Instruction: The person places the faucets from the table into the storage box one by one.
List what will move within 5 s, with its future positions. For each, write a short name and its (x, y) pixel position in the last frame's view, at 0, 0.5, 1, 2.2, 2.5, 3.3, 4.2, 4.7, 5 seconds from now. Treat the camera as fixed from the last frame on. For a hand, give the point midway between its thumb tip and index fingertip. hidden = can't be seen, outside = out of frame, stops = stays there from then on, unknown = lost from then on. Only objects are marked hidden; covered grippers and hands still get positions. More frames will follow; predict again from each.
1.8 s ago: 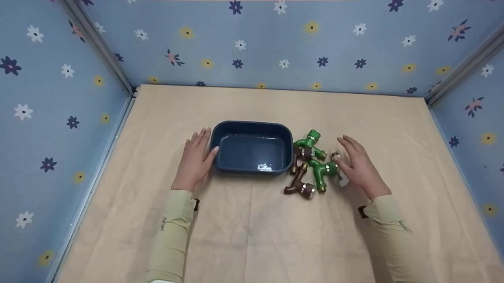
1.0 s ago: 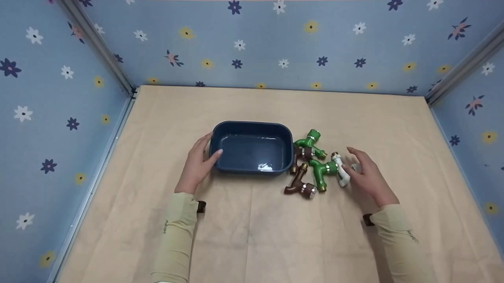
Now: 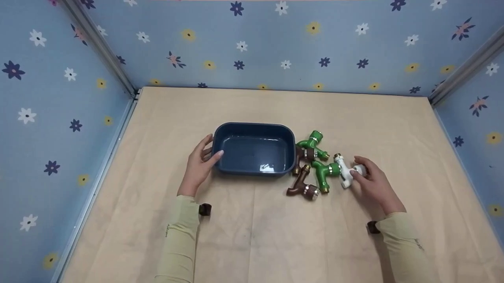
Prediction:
white faucet: (347, 171) (347, 172) (347, 172) (348, 173) (348, 174) (356, 179) (352, 173) (345, 168) (339, 166)
right hand: (347, 160) (348, 163) (349, 164) (350, 166) (351, 168) (361, 173) (357, 167) (349, 163) (343, 161)

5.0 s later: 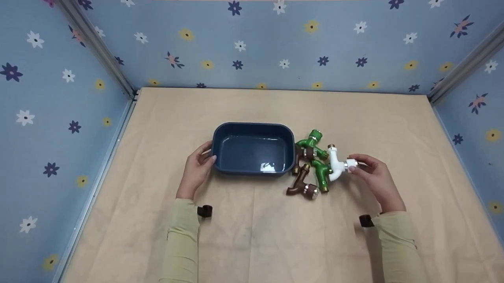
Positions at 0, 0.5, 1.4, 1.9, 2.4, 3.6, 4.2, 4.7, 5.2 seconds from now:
white faucet: (339, 165) (328, 160) (306, 154) (297, 152) (287, 150) (272, 153) (265, 155) (262, 156) (261, 157)
right hand: (343, 159) (333, 154) (311, 147) (302, 146) (291, 144) (276, 147) (269, 148) (265, 149) (263, 149)

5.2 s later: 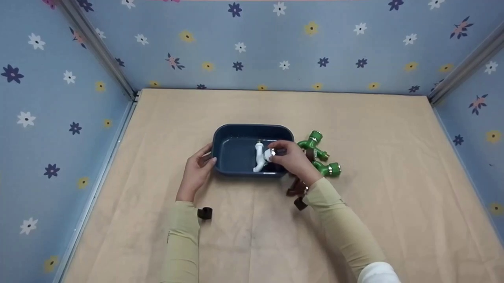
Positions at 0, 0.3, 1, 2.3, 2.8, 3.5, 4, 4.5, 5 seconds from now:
white faucet: (261, 158) (260, 158) (258, 158) (250, 157) stops
right hand: (263, 150) (262, 149) (260, 148) (259, 139) (261, 141) (265, 140) (270, 141) (282, 144) (294, 146)

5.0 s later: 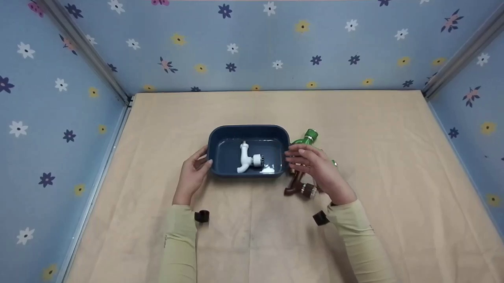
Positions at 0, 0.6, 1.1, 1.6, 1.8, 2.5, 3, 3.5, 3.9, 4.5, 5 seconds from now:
right hand: (288, 146) (304, 148) (315, 149) (326, 151) (330, 151) (336, 153) (338, 154) (340, 155) (339, 155) (335, 156) (332, 156)

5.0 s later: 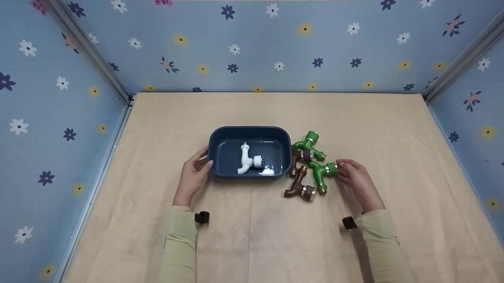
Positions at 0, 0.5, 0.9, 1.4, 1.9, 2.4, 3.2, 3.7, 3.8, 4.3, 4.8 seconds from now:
green faucet: (320, 172) (320, 172) (321, 172) (320, 172) (320, 172) (319, 172) (325, 174) (329, 176) stops
right hand: (333, 158) (330, 161) (328, 162) (327, 161) (327, 161) (326, 160) (332, 164) (338, 167) stops

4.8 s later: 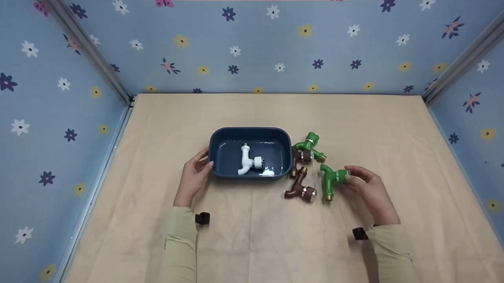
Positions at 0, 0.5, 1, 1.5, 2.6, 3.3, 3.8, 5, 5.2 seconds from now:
green faucet: (331, 178) (331, 176) (327, 174) (318, 173) (306, 171) (303, 169) (301, 165) (295, 161) (293, 160)
right hand: (339, 168) (339, 167) (336, 165) (327, 165) (315, 163) (312, 160) (310, 157) (302, 153) (301, 152)

